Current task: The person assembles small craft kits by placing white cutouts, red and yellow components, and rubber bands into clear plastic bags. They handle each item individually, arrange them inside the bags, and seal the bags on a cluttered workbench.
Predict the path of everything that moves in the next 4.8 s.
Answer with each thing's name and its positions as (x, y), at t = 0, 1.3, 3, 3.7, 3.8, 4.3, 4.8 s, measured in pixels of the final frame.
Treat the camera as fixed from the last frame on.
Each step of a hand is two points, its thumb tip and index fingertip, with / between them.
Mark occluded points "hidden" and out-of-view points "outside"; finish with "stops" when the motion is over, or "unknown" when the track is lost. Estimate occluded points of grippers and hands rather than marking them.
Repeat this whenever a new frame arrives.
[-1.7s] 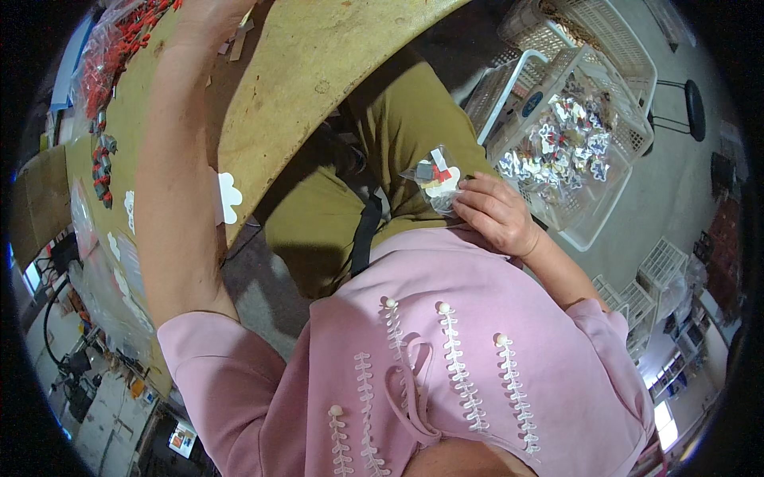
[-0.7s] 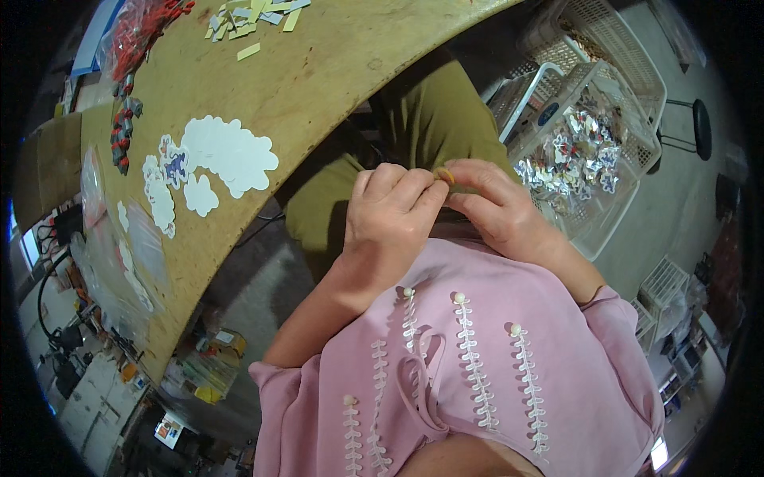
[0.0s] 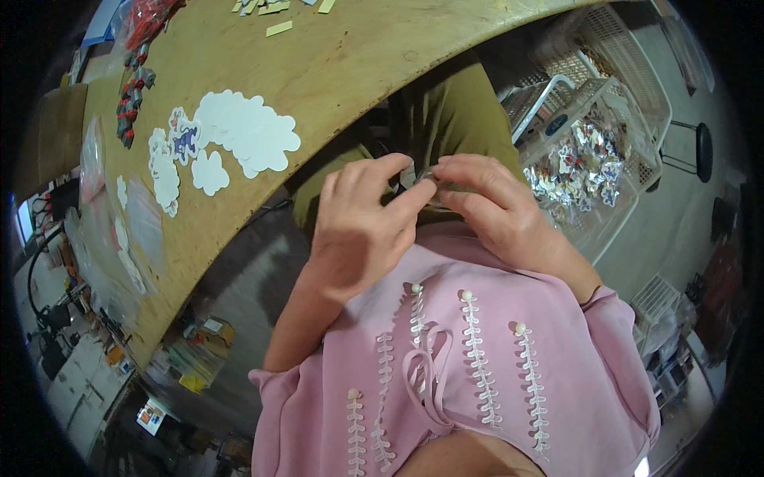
clear plastic bag: (418, 179) (413, 192) (428, 197) (429, 191) (431, 184) hidden hidden
left hand: (404, 215)/(417, 190) (404, 200)/(408, 191) (396, 168)/(405, 146) (402, 177)/(398, 154) (403, 175)/(395, 148) (277, 204)/(268, 199) (156, 236)/(158, 236)
right hand: (452, 213)/(448, 193) (427, 211)/(425, 200) (468, 185)/(453, 172) (439, 171)/(429, 171) (444, 170)/(436, 168) (608, 149)/(615, 137) (543, 95)/(536, 86)

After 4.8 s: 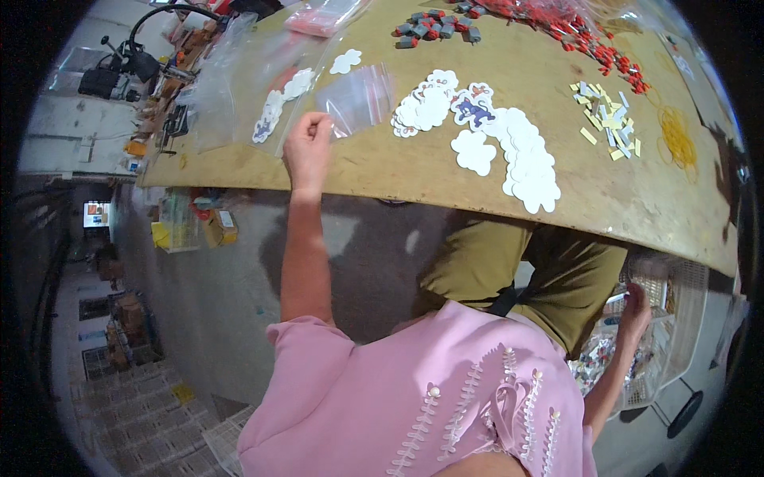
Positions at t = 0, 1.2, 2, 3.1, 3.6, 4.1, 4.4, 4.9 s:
clear plastic bag: (338, 117) (534, 267) (523, 287) (538, 265) (526, 278) (528, 277) (522, 274) (520, 270)
purple cat cutout: hidden (536, 190) (536, 190) (555, 232) (532, 275) (526, 274) (522, 273) (521, 269)
left hand: (332, 118)/(329, 120) (526, 260)/(526, 257) (502, 300)/(506, 293) (530, 242)/(531, 227) (512, 271)/(518, 265) (507, 277)/(511, 273) (459, 159)/(459, 143) (412, 110)/(411, 101)
right hand: (629, 296)/(630, 287) (539, 257)/(530, 274) (531, 313)/(529, 295) (552, 287)/(551, 274) (541, 297)/(536, 281) (532, 299)/(526, 282) (537, 296)/(535, 280) (533, 294)/(534, 278)

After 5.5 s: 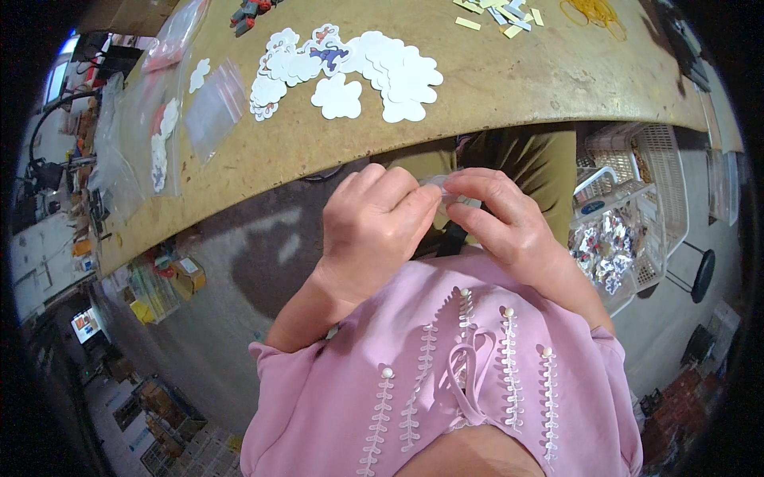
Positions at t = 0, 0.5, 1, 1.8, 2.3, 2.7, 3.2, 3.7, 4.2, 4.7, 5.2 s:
clear plastic bag: (442, 191) (454, 194) (471, 176) (500, 172) (513, 158) (511, 158) (531, 167) (551, 160) (544, 154) (544, 154) (553, 159)
purple cat cutout: (452, 196) (456, 192) hidden hidden hidden hidden hidden (556, 158) hidden hidden hidden
gray and red component: hidden hidden outside (497, 167) (512, 154) (506, 156) (532, 166) (536, 159) (541, 152) stops
small red pin: hidden hidden hidden outside (472, 24) (515, 154) (528, 155) (540, 156) (552, 157) (551, 156) (561, 161)
small yellow-backed strip: hidden hidden hidden hidden hidden hidden hidden hidden (548, 34) (525, 33) (562, 56)
left hand: (427, 205)/(434, 198) (317, 42)/(316, 32) (362, 6)/outside outside (468, 29)/(465, 15) (481, 68)/(479, 57) (511, 23)/(502, 11) (509, 22)/(509, 13) (541, 78)/(543, 66) (512, 32)/(512, 23) (539, 54)/(537, 42)
right hand: (460, 226)/(460, 207) (480, 217)/(471, 198) (498, 203)/(491, 183) (520, 201)/(517, 183) (526, 187)/(527, 172) (519, 186)/(522, 173) (538, 194)/(545, 180) (557, 204)/(570, 187) (551, 189)/(558, 172) (552, 185)/(559, 169) (557, 192)/(567, 177)

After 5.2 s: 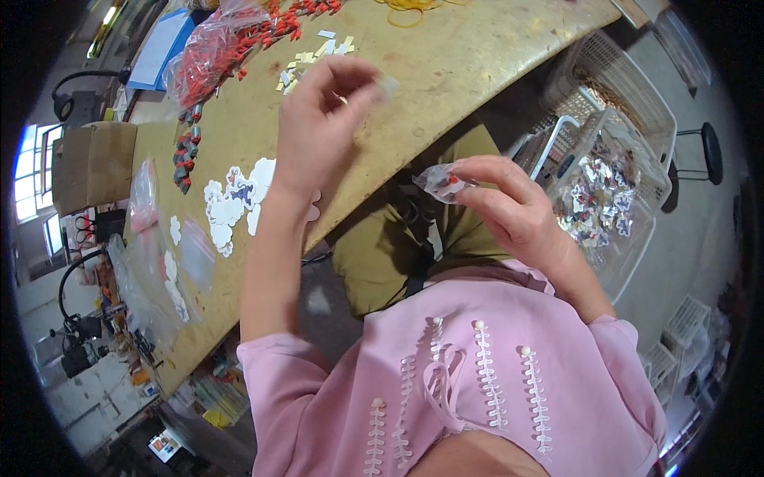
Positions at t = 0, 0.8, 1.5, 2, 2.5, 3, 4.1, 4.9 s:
clear plastic bag: (443, 182) (444, 192) (481, 238) (478, 236) (464, 238) (436, 235) (415, 248) (416, 245)
small red pin: (452, 179) (473, 214) (483, 234) (478, 230) hidden hidden hidden hidden
yellow rubber band: hidden hidden hidden (417, 156) (470, 250) hidden hidden hidden
left hand: (376, 96)/(370, 85) (387, 73)/(389, 57) (366, 29)/(353, 36) (392, 166)/(392, 148) (447, 241)/(448, 235) (436, 257)/(438, 251) (408, 249)/(406, 239) (414, 248)/(404, 245)
right hand: (466, 207)/(463, 192) (470, 215)/(469, 201) (500, 268)/(502, 256) (496, 266)/(498, 251) (478, 261)/(475, 245) (463, 267)/(454, 253) (430, 248)/(426, 240) (435, 243)/(429, 228)

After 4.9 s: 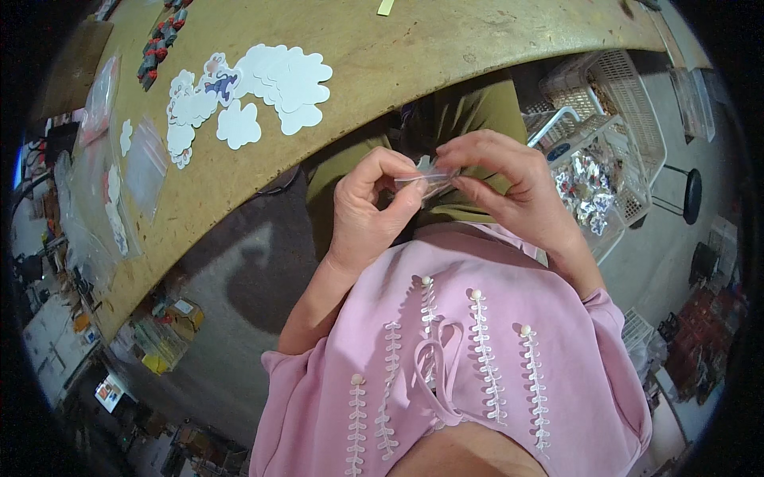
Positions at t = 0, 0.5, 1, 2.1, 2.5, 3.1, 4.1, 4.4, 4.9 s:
clear plastic bag: (429, 182) (435, 182) (463, 185) hidden hidden hidden hidden hidden hidden
clear plastic bag: hidden hidden hidden (149, 159) (127, 203) (372, 210) (390, 191) (389, 193) (374, 179)
left hand: (423, 185)/(413, 180) (424, 185)/(416, 173) (421, 192)/(415, 192) (154, 160)/(154, 167) (131, 218)/(131, 213) (348, 201)/(336, 203) (388, 216)/(384, 210) (339, 171)/(340, 140) (306, 106)/(295, 82)
right hand: (453, 184)/(450, 166) (456, 163)/(448, 164) (491, 157)/(482, 157) (513, 156)/(501, 145) (452, 183)/(447, 173) (379, 213)/(393, 223) (419, 200)/(403, 183) (433, 199)/(406, 186) (421, 182)/(396, 171)

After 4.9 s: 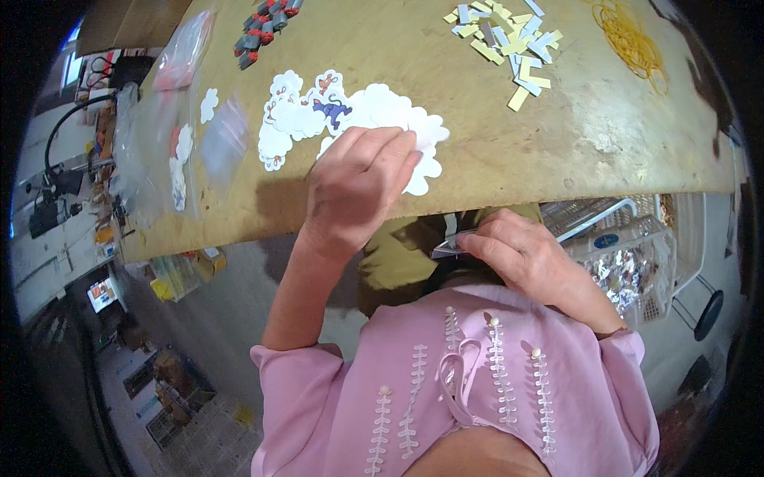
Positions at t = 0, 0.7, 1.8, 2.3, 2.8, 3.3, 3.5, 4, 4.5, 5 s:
clear plastic bag: (449, 247) (455, 231) (449, 269) (452, 280) (441, 282) (447, 270) (436, 264) (438, 261) (443, 257) (447, 253)
purple cat cutout: (418, 137) (455, 227) (451, 265) (452, 280) (444, 283) (449, 271) (441, 264) (442, 263) (447, 258) (450, 254)
small white cutout: hidden hidden hidden (304, 123) (305, 120) (305, 106) (304, 99) (309, 118) stops
left hand: (411, 159)/(409, 135) (422, 228)/(427, 221) (430, 265)/(436, 260) (441, 278)/(430, 270) (325, 149)/(315, 122) (309, 116)/(305, 104) (297, 109)/(296, 106) (312, 132)/(304, 116) (311, 132)/(305, 117) (308, 127)/(306, 107)
right hand: (486, 263)/(470, 248) (472, 253)/(462, 240) (469, 278)/(456, 269) (472, 274)/(464, 268) (473, 288)/(465, 280) (476, 285)/(467, 274) (476, 282)/(465, 269) (468, 281)/(457, 269) (472, 275)/(463, 265) (474, 272)/(467, 260)

